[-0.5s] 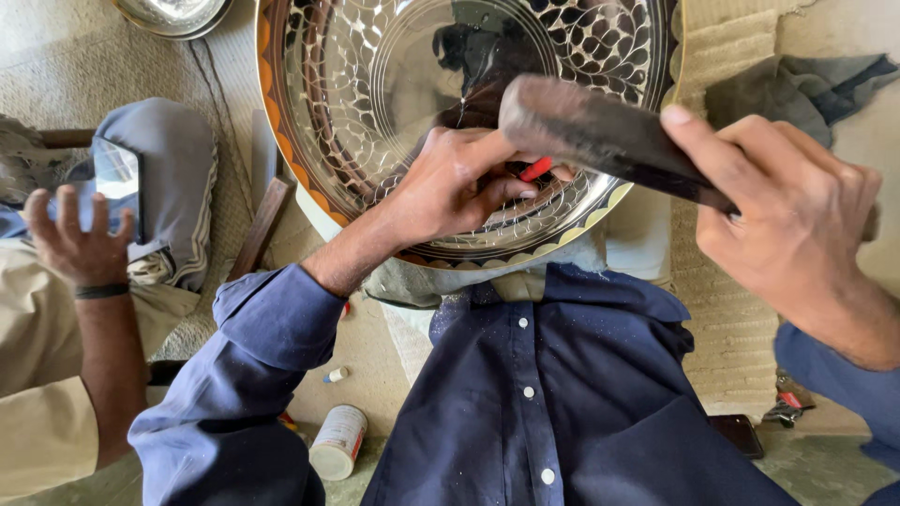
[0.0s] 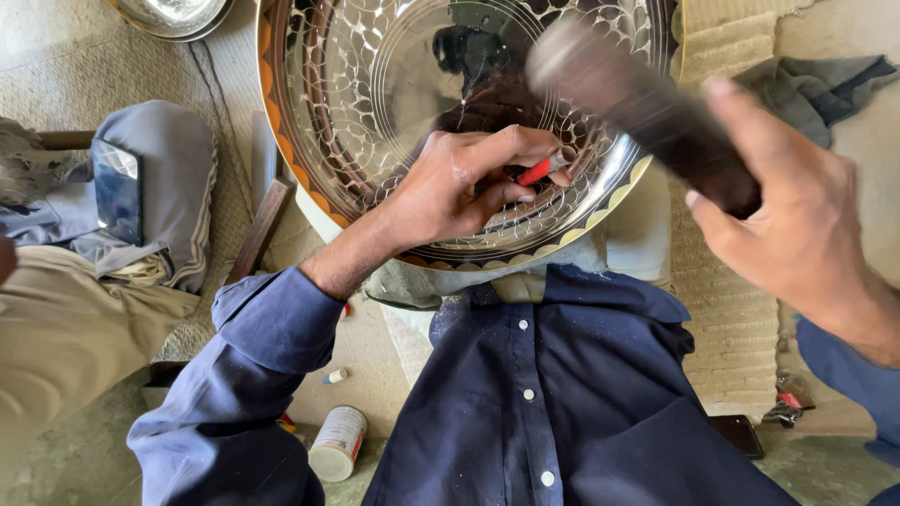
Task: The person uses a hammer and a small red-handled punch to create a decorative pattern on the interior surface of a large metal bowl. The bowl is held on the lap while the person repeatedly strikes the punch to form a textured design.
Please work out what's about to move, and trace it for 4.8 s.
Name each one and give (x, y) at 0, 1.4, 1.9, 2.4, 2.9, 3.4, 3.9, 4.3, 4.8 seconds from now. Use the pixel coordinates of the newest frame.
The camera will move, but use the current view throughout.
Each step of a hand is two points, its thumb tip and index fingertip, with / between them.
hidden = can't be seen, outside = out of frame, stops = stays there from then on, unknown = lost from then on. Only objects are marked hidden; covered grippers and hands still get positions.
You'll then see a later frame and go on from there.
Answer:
dark wooden mallet bar: (650, 118) (723, 114) (784, 136) (629, 134) (783, 107) (636, 124) (780, 97) (685, 98) (676, 119)
red-handled metal punch: (540, 170) (543, 158) (548, 164) (541, 166) (551, 156) (542, 159) (548, 148) (548, 151) (546, 158)
left hand: (526, 187)/(556, 140) (536, 182)/(553, 130) stops
right hand: (704, 184)/(712, 83) (749, 183)/(814, 125) (744, 200)/(763, 165) (702, 180)/(720, 100) (736, 172)/(755, 168) (722, 180)/(727, 133) (721, 178)/(743, 173) (726, 168)/(731, 127) (748, 175)/(746, 97)

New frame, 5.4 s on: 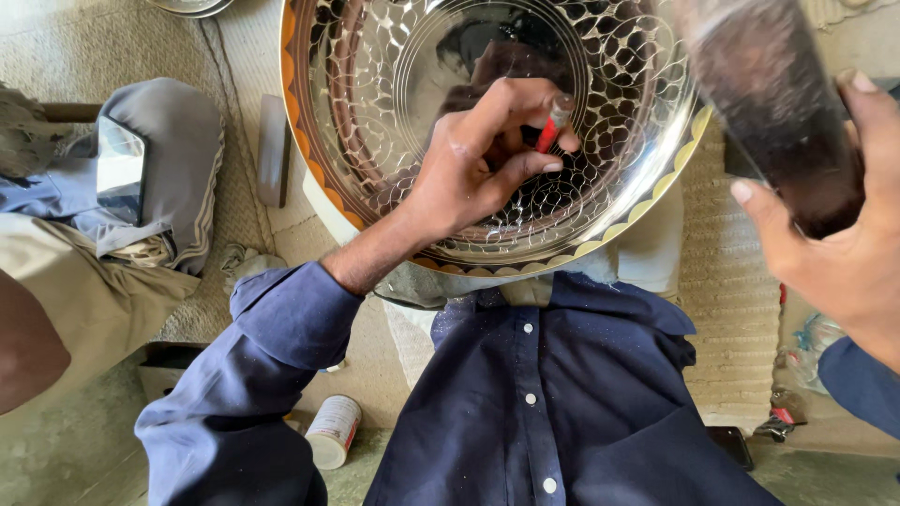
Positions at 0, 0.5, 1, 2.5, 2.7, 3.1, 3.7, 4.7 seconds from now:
dark wooden mallet bar: (773, 105) (680, 112) (741, 75) (679, 110) (677, 117) (687, 124) (869, 134) (829, 160)
red-handled metal punch: (550, 129) (553, 140) (558, 130) (557, 142) stops
left hand: (547, 158)/(550, 100) (550, 160)/(561, 105) (552, 158)/(558, 106) (556, 161)/(568, 109) (556, 161)/(570, 105) (560, 165)/(578, 107) (550, 165)/(577, 107) (546, 160)/(565, 111)
right hand: (752, 194)/(838, 99) (795, 151)/(819, 119) (787, 146)/(732, 63) (757, 156)/(776, 39) (763, 163)/(777, 50) (770, 165)/(779, 60) (774, 152)/(804, 137) (778, 146)/(803, 147)

